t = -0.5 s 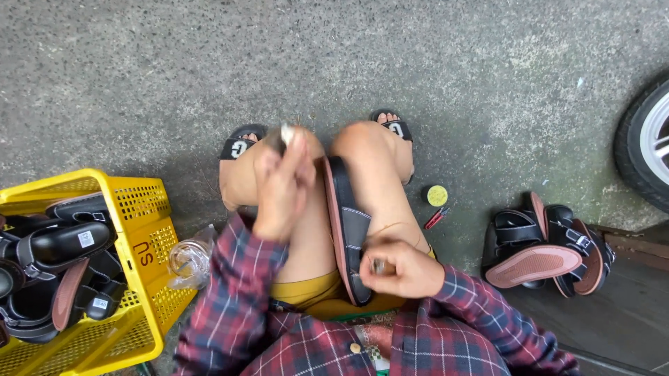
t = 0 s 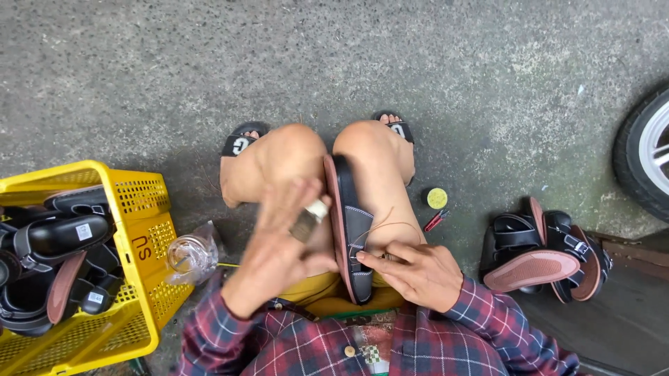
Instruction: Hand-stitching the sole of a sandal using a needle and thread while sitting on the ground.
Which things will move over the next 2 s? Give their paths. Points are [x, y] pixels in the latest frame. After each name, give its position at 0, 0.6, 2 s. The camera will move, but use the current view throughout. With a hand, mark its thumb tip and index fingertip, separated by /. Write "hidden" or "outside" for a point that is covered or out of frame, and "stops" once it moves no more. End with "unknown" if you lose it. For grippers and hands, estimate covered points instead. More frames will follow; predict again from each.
stitching awl: [308, 219] [315, 262] [297, 240]
brown thread: [389, 222] [385, 225] [374, 261]
left hand: [338, 266]/[328, 195] [341, 283]/[324, 257] [306, 240]/[300, 242]
right hand: [383, 269]/[360, 253] [366, 268]/[356, 255] [401, 271]/[392, 235]

